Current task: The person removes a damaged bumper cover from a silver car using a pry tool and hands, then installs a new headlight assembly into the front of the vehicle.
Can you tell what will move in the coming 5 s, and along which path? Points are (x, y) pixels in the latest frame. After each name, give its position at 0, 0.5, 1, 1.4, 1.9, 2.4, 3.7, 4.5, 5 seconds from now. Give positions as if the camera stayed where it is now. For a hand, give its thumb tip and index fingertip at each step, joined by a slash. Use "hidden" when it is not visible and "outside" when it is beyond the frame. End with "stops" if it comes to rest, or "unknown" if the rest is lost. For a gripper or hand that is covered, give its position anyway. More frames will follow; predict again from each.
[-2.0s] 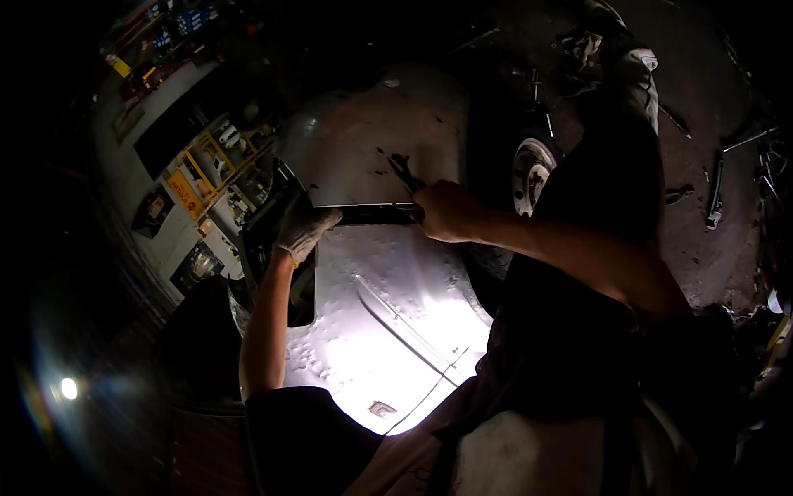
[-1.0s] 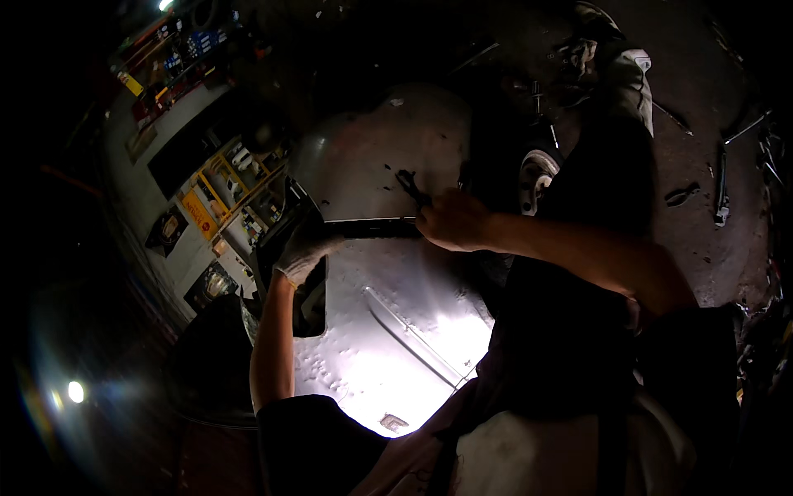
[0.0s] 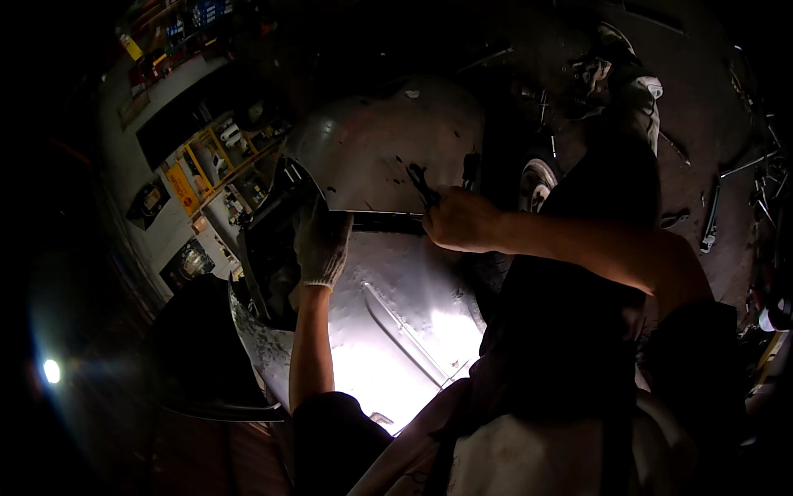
L-shaped metal socket wrench: (426, 217) (430, 219) (429, 222) (433, 221) (444, 216) (449, 214) (445, 213) (437, 223) (446, 220)
silver front bumper cover: (392, 144) (378, 149) stops
left hand: (339, 213)/(324, 194) (348, 199)/(339, 187) (344, 205)/(341, 201) (347, 214)/(344, 197) (396, 255)/(388, 239) (488, 219)/(487, 214) (475, 217)/(475, 218) (481, 230)/(486, 231) (478, 222)/(482, 218)
right hand: (449, 229)/(447, 221) (433, 225)/(442, 236) (456, 231)/(458, 223) (432, 227)/(436, 237) (461, 222)/(454, 212) (468, 221)/(454, 209) (458, 216)/(458, 210) (454, 227)/(453, 223) (442, 229)/(446, 228)

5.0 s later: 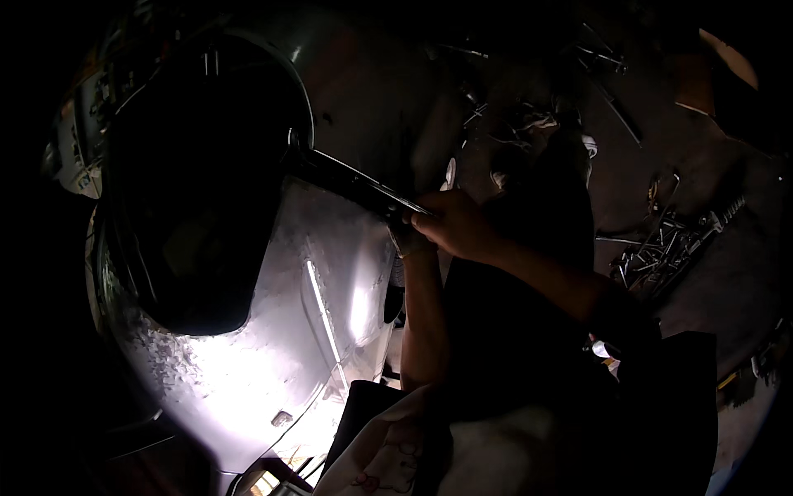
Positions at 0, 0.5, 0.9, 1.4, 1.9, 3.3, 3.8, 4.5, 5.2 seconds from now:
L-shaped metal socket wrench: (419, 208) (419, 206) (417, 199) (409, 205) (419, 205) (393, 205) (394, 207) (399, 205) (400, 195)
silver front bumper cover: (372, 94) (372, 94) (372, 94) (372, 94) (372, 94) (372, 94) (378, 95) (374, 99) (376, 122)
left hand: (396, 202)/(405, 201) (400, 196)/(392, 195) (396, 201)/(405, 197) (419, 195)/(412, 190) (429, 212)/(421, 207) (251, 205)/(263, 180) (288, 132)/(292, 120) (286, 140)/(291, 124) (288, 141)/(283, 139)
right hand: (413, 217)/(412, 215) (415, 215)/(419, 217) (420, 213)/(412, 217) (424, 212)/(420, 213) (434, 216)/(433, 205) (415, 224)/(415, 214) (410, 220)/(405, 216) (402, 217)/(398, 217) (421, 210)/(412, 198)

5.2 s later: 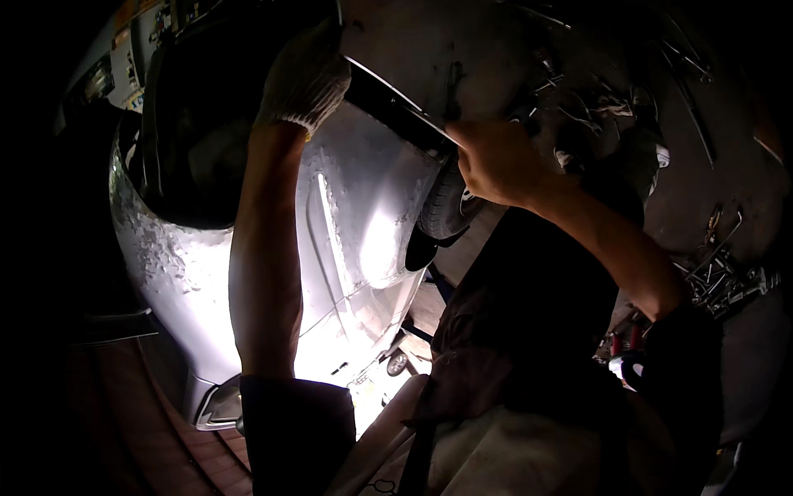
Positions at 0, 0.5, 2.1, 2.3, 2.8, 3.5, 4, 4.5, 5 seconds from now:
L-shaped metal socket wrench: (441, 130) (444, 130) (437, 139) (437, 138) (434, 128) (450, 146) (476, 122) (481, 87) (474, 109)
silver front bumper cover: (428, 52) (427, 52) (421, 24) (420, 22) (426, 16) (394, 1) stops
left hand: (331, 60)/(327, 57) (345, 49)/(346, 43) (317, 62)/(322, 50) (309, 60)/(315, 46) (319, 58)/(329, 45) (444, 157)/(436, 127) (560, 155)/(552, 135) (581, 109)/(572, 98) (537, 165)/(527, 144)
right hand: (462, 152)/(454, 136) (466, 164)/(440, 152) (444, 158)/(438, 147) (443, 157)/(439, 144) (462, 153)/(459, 137) (455, 162)/(445, 152) (490, 144)/(473, 115) (505, 105)/(498, 103) (501, 143)/(498, 126)

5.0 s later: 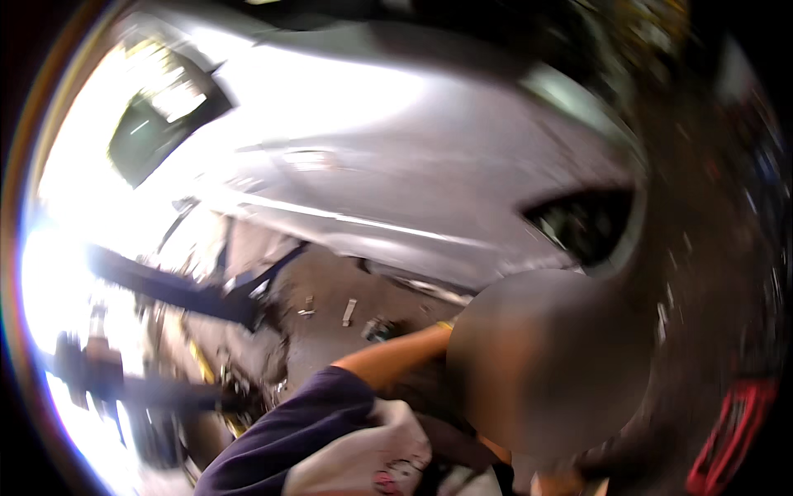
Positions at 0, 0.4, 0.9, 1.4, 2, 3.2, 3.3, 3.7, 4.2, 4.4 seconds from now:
L-shaped metal socket wrench: (522, 310) (510, 307) (511, 300) (495, 320) (503, 340) (504, 310) (506, 311) (504, 301) (502, 290) (507, 293)
left hand: (483, 348)/(490, 335) (504, 302)/(517, 277) (522, 290)/(516, 290) (513, 289)/(503, 300) (524, 292)/(518, 302) (493, 300)/(495, 321) (497, 296)/(499, 316) (473, 311)/(483, 293) (507, 310)/(500, 305) (509, 318)/(508, 313)
right hand: (502, 329)/(510, 323) (498, 323)/(508, 313) (500, 321)/(509, 316) (487, 331)/(494, 324) (502, 352)/(507, 349) (502, 357)/(508, 360) (503, 350)/(507, 351) (508, 314)/(508, 316) (500, 333)/(501, 334) (501, 335)/(502, 337)

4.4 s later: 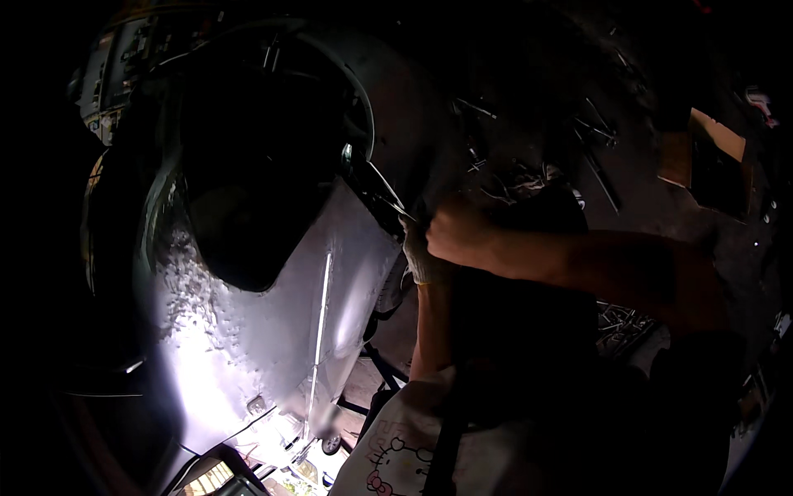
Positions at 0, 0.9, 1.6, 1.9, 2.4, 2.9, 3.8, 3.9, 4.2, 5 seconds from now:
L-shaped metal socket wrench: (408, 216) (409, 223) (424, 222) (428, 223) (415, 213) (417, 216) (504, 224) (507, 227) (524, 244) (522, 266)
left hand: (439, 214)/(438, 209) (402, 222)/(431, 229) (414, 226)/(439, 219) (415, 223)/(438, 219) (414, 215)/(439, 222) (408, 208)/(430, 215) (486, 219)/(505, 207) (489, 219)/(506, 211) (556, 253)/(545, 242) (542, 261)/(542, 257)
right hand: (452, 237)/(455, 235) (459, 268)/(461, 262) (487, 247)/(483, 234) (501, 240)/(494, 233) (485, 260)/(493, 256) (466, 248)/(477, 241) (550, 236)/(551, 227) (554, 234)/(557, 227) (547, 244)/(538, 238) (689, 175)/(689, 170)

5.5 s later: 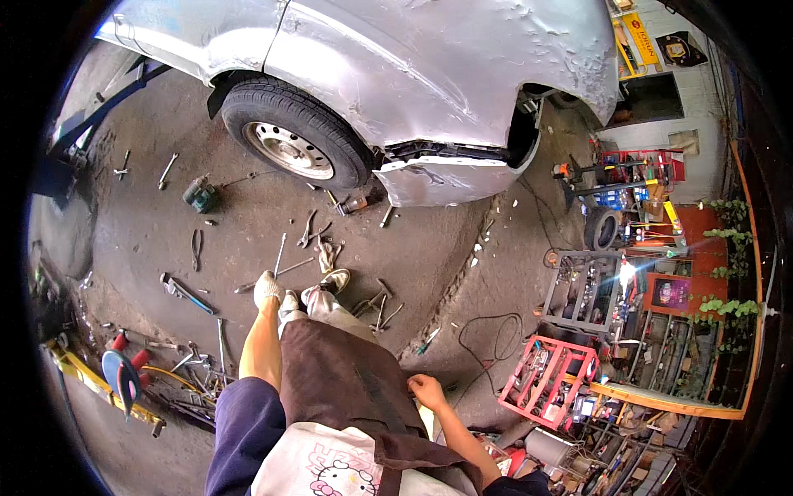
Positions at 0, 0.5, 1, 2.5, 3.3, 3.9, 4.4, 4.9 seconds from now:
L-shaped metal socket wrench: (279, 258) (275, 243) (272, 228) stops
silver front bumper cover: (456, 182) (456, 182) (462, 187) (502, 173) (471, 179) (460, 167) (465, 172) (438, 194)
left hand: (274, 283)/(272, 280) (293, 265)/(290, 263) (360, 179)/(354, 182) (333, 196)/(322, 184) (334, 196)/(324, 181) (338, 177)/(322, 170) (349, 179)/(339, 176) (344, 175)/(347, 169)
right hand: (410, 381)/(409, 380) (420, 376)/(421, 375) (502, 194)/(515, 174) (493, 190)/(498, 173) (526, 114)/(526, 118) (510, 114)/(511, 117) (510, 115)/(510, 119) (483, 193)/(494, 181)

